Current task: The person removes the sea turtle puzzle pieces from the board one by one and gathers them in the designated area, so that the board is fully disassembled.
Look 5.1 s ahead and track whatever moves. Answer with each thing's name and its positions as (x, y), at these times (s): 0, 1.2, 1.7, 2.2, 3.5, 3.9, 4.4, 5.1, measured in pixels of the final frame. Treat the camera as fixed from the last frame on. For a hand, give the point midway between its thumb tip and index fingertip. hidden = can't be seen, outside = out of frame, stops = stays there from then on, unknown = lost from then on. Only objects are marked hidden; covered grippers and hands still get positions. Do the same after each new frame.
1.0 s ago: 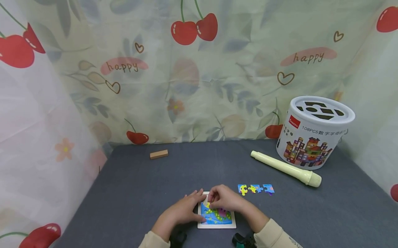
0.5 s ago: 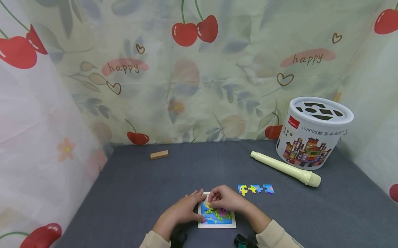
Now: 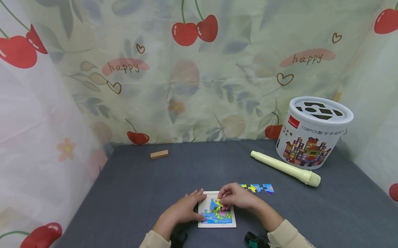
blue and yellow puzzle piece: (216, 205) (244, 201) stops
right hand: (218, 199) (245, 195) (244, 195) (245, 195) (245, 196) (245, 198) (245, 198) (229, 193)

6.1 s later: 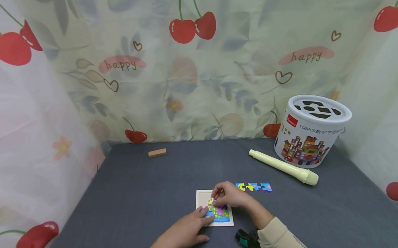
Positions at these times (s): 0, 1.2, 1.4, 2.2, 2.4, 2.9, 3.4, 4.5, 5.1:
green, yellow and pink puzzle piece: (214, 206) (226, 203) (234, 202) (252, 201) (255, 201) stops
right hand: (212, 198) (224, 192) (231, 191) (249, 190) (251, 190) (253, 190) (253, 190) (254, 193) (256, 193)

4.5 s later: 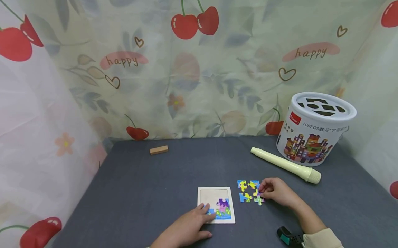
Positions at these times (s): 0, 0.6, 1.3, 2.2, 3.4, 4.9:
right hand: (256, 191) (258, 191) (258, 192) (244, 189) (222, 197) (228, 195)

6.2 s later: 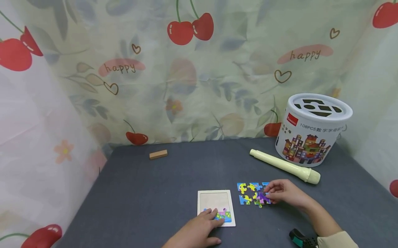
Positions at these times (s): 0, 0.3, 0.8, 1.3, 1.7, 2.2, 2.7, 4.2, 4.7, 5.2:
purple and blue puzzle piece: (264, 197) (269, 198) (272, 198) (272, 199) (272, 199) (272, 199) (272, 199) hidden (272, 199) (272, 199)
right hand: (263, 191) (267, 191) (269, 191) (269, 192) (270, 192) (270, 195) (271, 197) (241, 197) (218, 199) (209, 207)

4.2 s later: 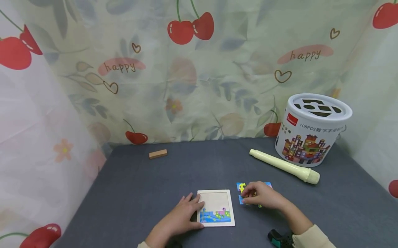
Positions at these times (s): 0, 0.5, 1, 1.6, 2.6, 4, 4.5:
blue corner puzzle piece: (205, 216) (205, 216) (205, 216) (205, 216) (205, 217) (210, 216) (221, 214)
right hand: (240, 196) (218, 199) (209, 207) (207, 211) (206, 208) (212, 205) (221, 203)

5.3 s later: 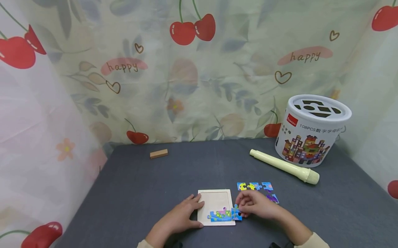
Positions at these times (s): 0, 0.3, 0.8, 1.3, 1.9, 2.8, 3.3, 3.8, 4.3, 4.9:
blue corner puzzle piece: (236, 214) (240, 214) (242, 213) (243, 214) (247, 215) stops
right hand: (236, 204) (240, 204) (243, 203) (244, 204) (246, 205) (246, 211) (247, 211) (247, 210) (243, 206) (227, 204)

